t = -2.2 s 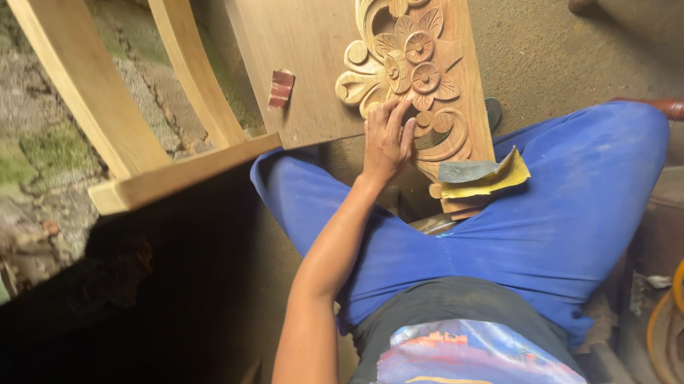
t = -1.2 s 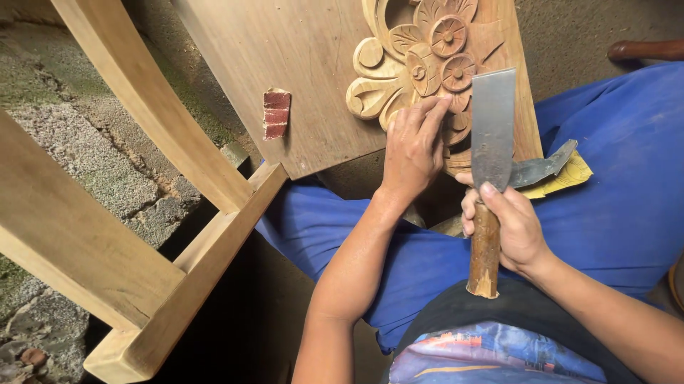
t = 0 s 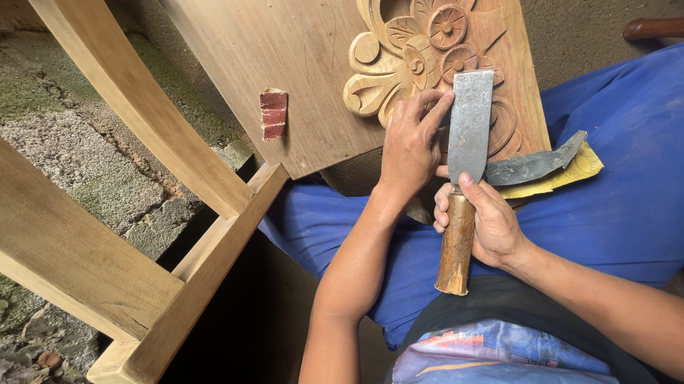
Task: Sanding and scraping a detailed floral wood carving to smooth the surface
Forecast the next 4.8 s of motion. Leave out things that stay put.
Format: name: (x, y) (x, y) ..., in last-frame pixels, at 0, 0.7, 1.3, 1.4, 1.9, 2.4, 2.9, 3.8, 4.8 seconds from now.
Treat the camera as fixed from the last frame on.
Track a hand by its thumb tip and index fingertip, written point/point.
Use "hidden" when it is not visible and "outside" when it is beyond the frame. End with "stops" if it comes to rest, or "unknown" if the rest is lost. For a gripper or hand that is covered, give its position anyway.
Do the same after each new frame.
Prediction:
wide chisel with wooden handle: (465, 181) (465, 173) (445, 174) (444, 174) (443, 175) (441, 176) (461, 165) (591, 198) hidden
left hand: (435, 121)/(453, 93) (433, 120)/(453, 92) (413, 113)/(434, 88) (413, 112)/(432, 88) (413, 113)/(433, 88) (413, 114)/(433, 89) (414, 111)/(431, 83) (451, 119)/(455, 92) (475, 229)/(468, 210)
right hand: (467, 177)/(433, 167) (468, 172)/(435, 175) (455, 167)/(421, 169) (453, 167)/(420, 169) (451, 166)/(416, 167) (449, 167)/(416, 169) (465, 171)/(434, 171) (584, 216)/(571, 187) outside

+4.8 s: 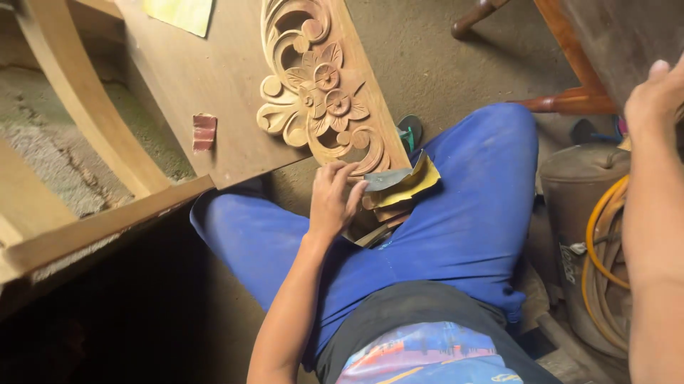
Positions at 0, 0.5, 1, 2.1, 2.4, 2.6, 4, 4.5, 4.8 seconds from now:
small red sandpaper piece: (204, 132) (204, 132) (204, 132) (231, 138) (252, 143) (267, 110) (283, 99) (276, 94) (280, 98)
left hand: (364, 179)/(357, 161) (296, 240)/(289, 232) (277, 178)/(267, 169) (293, 149)/(282, 133) (293, 141)/(299, 143) (287, 126)/(294, 124) (283, 114)/(278, 104) stops

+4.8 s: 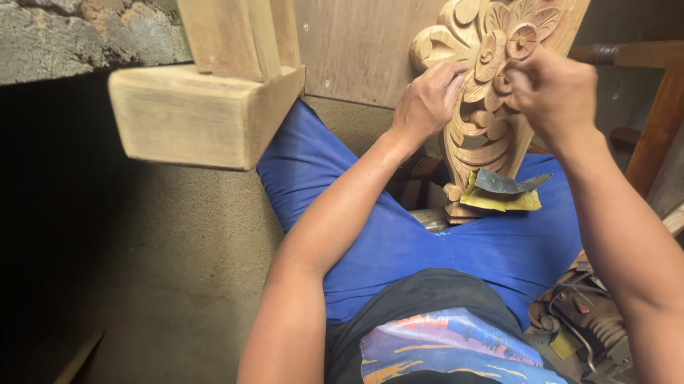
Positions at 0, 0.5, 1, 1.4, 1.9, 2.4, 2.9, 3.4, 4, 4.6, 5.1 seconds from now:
carved floral wood panel: (504, 59) (504, 59) (504, 59) (504, 59) (504, 59) (482, 56) (444, 52) (453, 49) stops
small red sandpaper piece: (510, 73) (536, 45) (566, 13) (569, 110) (592, 182) (564, 180) (551, 164) (512, 116) (461, 46) (433, 68) (467, 34)
left hand: (460, 81)/(465, 64) (457, 77)/(461, 61) (455, 78)/(460, 62) (501, 71)/(493, 75) (480, 69)/(474, 75) (455, 170)/(442, 166) (379, 124)/(357, 125) (393, 107)/(381, 104) (414, 38)/(409, 40) (399, 6)/outside (396, 8)/outside
right hand: (517, 68)/(532, 79) (505, 62)/(520, 72) (553, 9)/(559, 26) (560, 108)/(566, 116) (600, 179)/(598, 185) (572, 178)/(569, 176) (558, 166)/(555, 163) (504, 130)/(516, 121) (459, 57)/(455, 47) (447, 51)/(440, 51) (475, 17)/(482, 21)

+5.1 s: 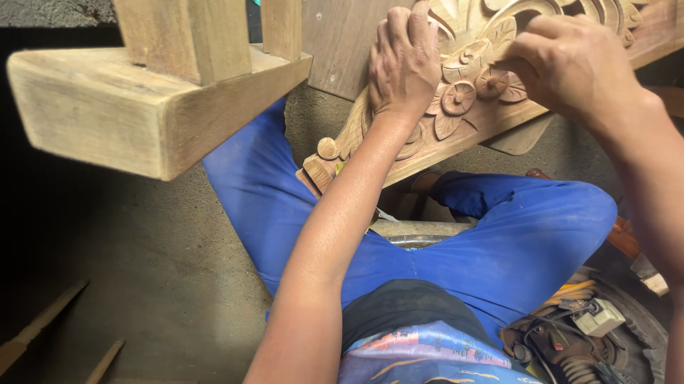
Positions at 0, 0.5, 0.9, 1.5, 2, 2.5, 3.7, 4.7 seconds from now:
small red sandpaper piece: (500, 67) (520, 99) (383, 62) outside stops
yellow and grey sandpaper sheets: (376, 213) (376, 213) (371, 200) (491, 164) (571, 120) (536, 63) (525, 53) (528, 59)
left hand: (430, 27)/(419, 2) (478, 89)/(458, 64) (379, 33)/(373, 41) (501, 138)/(487, 108) (464, 52)/(462, 48) (446, 0)/outside (459, 3)/outside (458, 4)/outside
right hand: (513, 53)/(520, 58) (542, 92)/(550, 78) (369, 207)/(406, 158) (517, 155)/(547, 141) (576, 106)/(580, 98) (521, 65)/(550, 57) (512, 59)/(535, 61) (500, 66)/(529, 64)

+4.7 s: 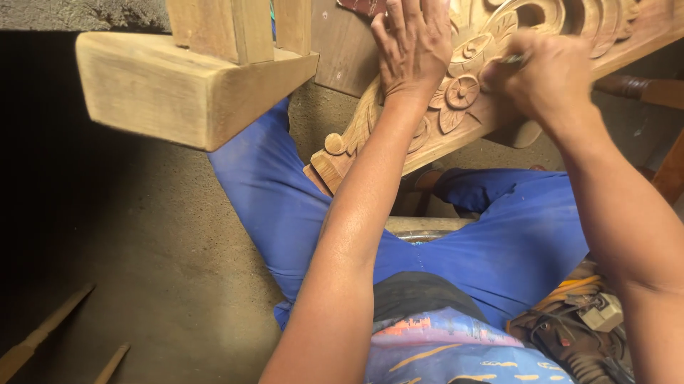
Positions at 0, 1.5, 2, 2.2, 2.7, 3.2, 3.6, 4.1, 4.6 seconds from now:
yellow and grey sandpaper sheets: (511, 60) (513, 111) (513, 112) (515, 109) (513, 88) (511, 98) (500, 100) (468, 202) (466, 232)
left hand: (442, 10)/outside (437, 20)/(421, 4) (437, 18)/outside (432, 26)/outside (436, 21)/outside (433, 22)/outside (432, 23)/(417, 5) (438, 7)/outside (515, 265)/(511, 236)
right hand: (484, 66)/(511, 63) (507, 76)/(517, 82) (501, 84)/(516, 78) (507, 70)/(516, 70) (504, 59)/(515, 58) (502, 62)/(520, 67) (498, 77)/(512, 76) (466, 179)/(475, 185) (462, 188)/(448, 183)

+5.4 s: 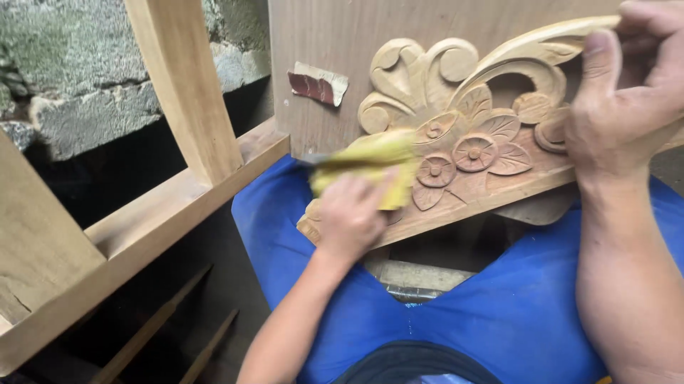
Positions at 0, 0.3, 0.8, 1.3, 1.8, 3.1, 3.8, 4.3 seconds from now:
carved floral wood panel: (449, 150) (451, 146) (444, 150) (446, 150) (453, 169) (462, 149) (471, 148) (472, 154)
small red sandpaper piece: (317, 85) (317, 85) (317, 85) (329, 89) (425, 170) (441, 151) (448, 155) (431, 151)
yellow and grey sandpaper sheets: (366, 167) (402, 138) (342, 172) (428, 40) stops
left hand: (379, 193)/(401, 162) (408, 169)/(422, 143) (356, 205)/(369, 174) (313, 90)/(311, 55) (404, 178)/(408, 178) (441, 151)/(452, 143) (459, 147)/(454, 144) (437, 157)/(440, 150)
right hand: (599, 24)/(620, 9) (602, 22)/(621, 18) (595, 29)/(602, 31) (599, 32)/(571, 38) (454, 191)/(453, 132) (549, 83)/(578, 76) (539, 86)/(561, 86) (550, 84)/(565, 88)

